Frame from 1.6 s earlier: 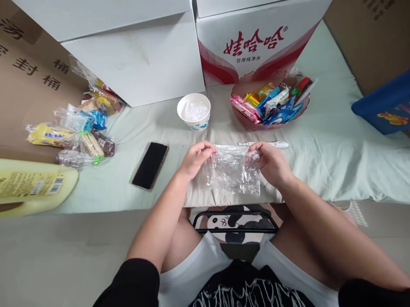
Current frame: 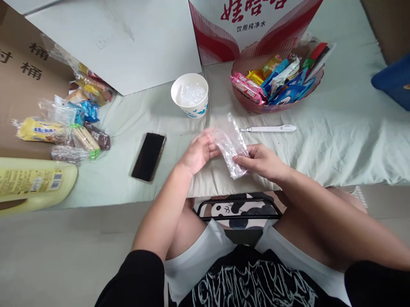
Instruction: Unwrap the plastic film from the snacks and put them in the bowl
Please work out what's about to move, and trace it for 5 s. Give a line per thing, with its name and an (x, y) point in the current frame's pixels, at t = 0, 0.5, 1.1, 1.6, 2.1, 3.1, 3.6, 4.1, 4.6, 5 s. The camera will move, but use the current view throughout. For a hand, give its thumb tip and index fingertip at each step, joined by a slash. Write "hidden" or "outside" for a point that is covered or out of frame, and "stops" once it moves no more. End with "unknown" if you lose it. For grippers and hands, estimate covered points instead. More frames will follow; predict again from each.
clear plastic film: (231, 148) (238, 158) (231, 145) (184, 76) hidden hidden hidden hidden hidden hidden
cracker packet with green ends: (86, 141) (86, 141) (86, 141) (86, 141) (83, 141) (78, 142) (103, 131) (246, 143) (235, 152) (232, 158)
clear plastic film: hidden hidden hidden hidden hidden (84, 141) (111, 129) (242, 143) (235, 154) (232, 158)
left hand: (218, 137)/(219, 132) (229, 148)/(226, 149) (230, 150)/(224, 141) (180, 94)/(179, 90) (200, 106)/(202, 103) (107, 148)/(83, 138) (124, 153)/(108, 124) (230, 170)/(240, 157) (224, 168)/(233, 155) (230, 162)/(223, 137)
right hand: (228, 163)/(240, 169) (240, 149)/(240, 147) (236, 146)/(243, 134) (241, 144)/(238, 142) (241, 146)/(237, 146) (233, 157)/(233, 157) (232, 151)/(232, 148) (244, 137)/(242, 125) (239, 141)/(239, 123) (234, 145)/(229, 144)

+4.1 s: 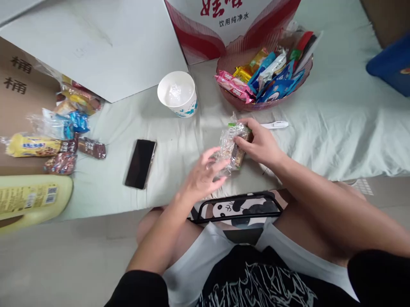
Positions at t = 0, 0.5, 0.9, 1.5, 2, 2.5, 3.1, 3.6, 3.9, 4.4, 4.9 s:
cracker packet with green ends: (236, 145) (225, 155) (224, 161) (224, 160) (222, 161) (220, 160) (191, 141) (180, 134) (209, 149) (227, 158) (229, 153)
clear plastic film: (232, 145) (225, 157) (224, 161) (224, 161) (222, 161) (220, 160) (192, 141) (181, 133) (209, 149) (217, 152) (222, 147)
white utility knife: (270, 125) (270, 125) (270, 125) (270, 125) (270, 125) (270, 125) (248, 134) (232, 154) (247, 133) (256, 135) (256, 135)
left hand: (223, 173)/(229, 160) (215, 172)/(222, 159) (222, 165)/(213, 140) (221, 161)/(220, 150) (221, 162)/(216, 161) (221, 160)/(216, 150) (190, 139)/(185, 137) (173, 132)/(172, 131) (201, 143)/(193, 133) (189, 145)/(186, 143) (196, 147)/(196, 139)
right hand: (234, 138)/(232, 126) (230, 143)/(228, 124) (225, 148)/(220, 147) (221, 170)/(216, 154) (222, 161)/(223, 142) (222, 157)/(222, 144) (244, 140)/(241, 139) (231, 155)/(240, 165) (253, 137)/(250, 134) (252, 149)/(245, 149) (244, 150)/(239, 140)

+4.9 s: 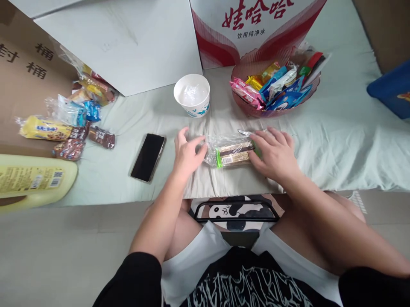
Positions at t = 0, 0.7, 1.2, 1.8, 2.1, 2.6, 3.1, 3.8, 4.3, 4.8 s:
cracker packet with green ends: (236, 154) (237, 156) (239, 160) (229, 159) (233, 158) (251, 143) (263, 105) (279, 52) (286, 56) (286, 56)
clear plastic film: (229, 148) (232, 165) (236, 171) (230, 161) (229, 160) (229, 157) (244, 159) (223, 133) (225, 136) (226, 162)
left hand: (204, 146)/(205, 139) (212, 178)/(213, 175) (211, 163)/(216, 153) (215, 161)/(218, 147) (217, 155)/(215, 146) (208, 154)/(208, 146) (207, 153)/(211, 146) (208, 154)/(215, 150) (210, 157)/(220, 152) (204, 159)/(207, 157)
right hand: (250, 153)/(246, 143) (258, 171)/(256, 169) (265, 157)/(267, 149) (234, 161)/(226, 153) (240, 167)/(229, 148) (255, 154)/(248, 138) unknown

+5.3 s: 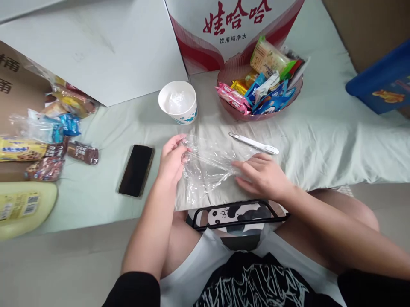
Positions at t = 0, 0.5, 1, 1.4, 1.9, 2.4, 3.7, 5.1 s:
clear plastic film: (210, 166) (204, 167) (217, 156) (223, 159) (224, 163) (220, 163) stops
left hand: (188, 150)/(187, 138) (178, 155)/(170, 149) (193, 174)/(197, 177) (190, 165)/(191, 168) unknown
right hand: (238, 174)/(235, 170) (238, 189)/(239, 189) (245, 170)/(249, 170) (248, 164)/(251, 155) (248, 157)/(251, 161) (250, 149)/(253, 157) (255, 152)/(260, 139) (221, 158)/(228, 158)

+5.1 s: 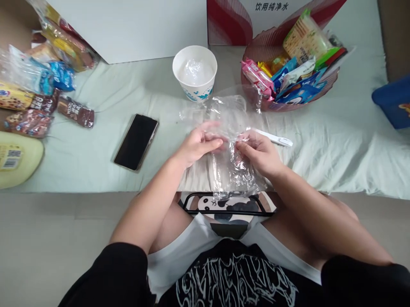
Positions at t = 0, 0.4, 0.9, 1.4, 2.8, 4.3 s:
clear plastic film: (229, 145) (232, 161) (243, 156) (234, 143) (234, 149) (237, 154)
left hand: (225, 144)/(222, 126) (219, 138)/(216, 134) (204, 130)/(210, 139) (222, 142)/(219, 129) (220, 152)/(221, 140) (234, 152)/(231, 155)
right hand: (233, 142)/(238, 144) (239, 140)/(239, 139) (258, 126)/(248, 131) (241, 136)/(251, 115) (250, 151)/(248, 137) (238, 154)/(233, 153)

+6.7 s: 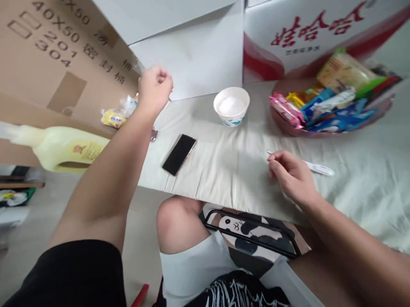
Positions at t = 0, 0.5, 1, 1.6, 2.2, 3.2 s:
white utility knife: (314, 167) (314, 167) (290, 157) (259, 161) (298, 157) (304, 161)
small brown snack packet: (154, 135) (138, 132) (235, 149) (243, 150) (233, 149) (257, 158)
clear plastic film: hidden (145, 129) (236, 149) (245, 149) (234, 146) (262, 154)
left hand: (167, 79)/(169, 80) (153, 136)/(147, 131) (229, 146)/(225, 132) (240, 158)/(237, 137) (233, 158)/(226, 138) (214, 142)/(214, 134)
right hand: (269, 161)/(268, 163) (256, 170)/(258, 171) (294, 158)/(297, 149) (258, 164)/(257, 170) (302, 158)/(303, 157) (310, 161)/(300, 151)

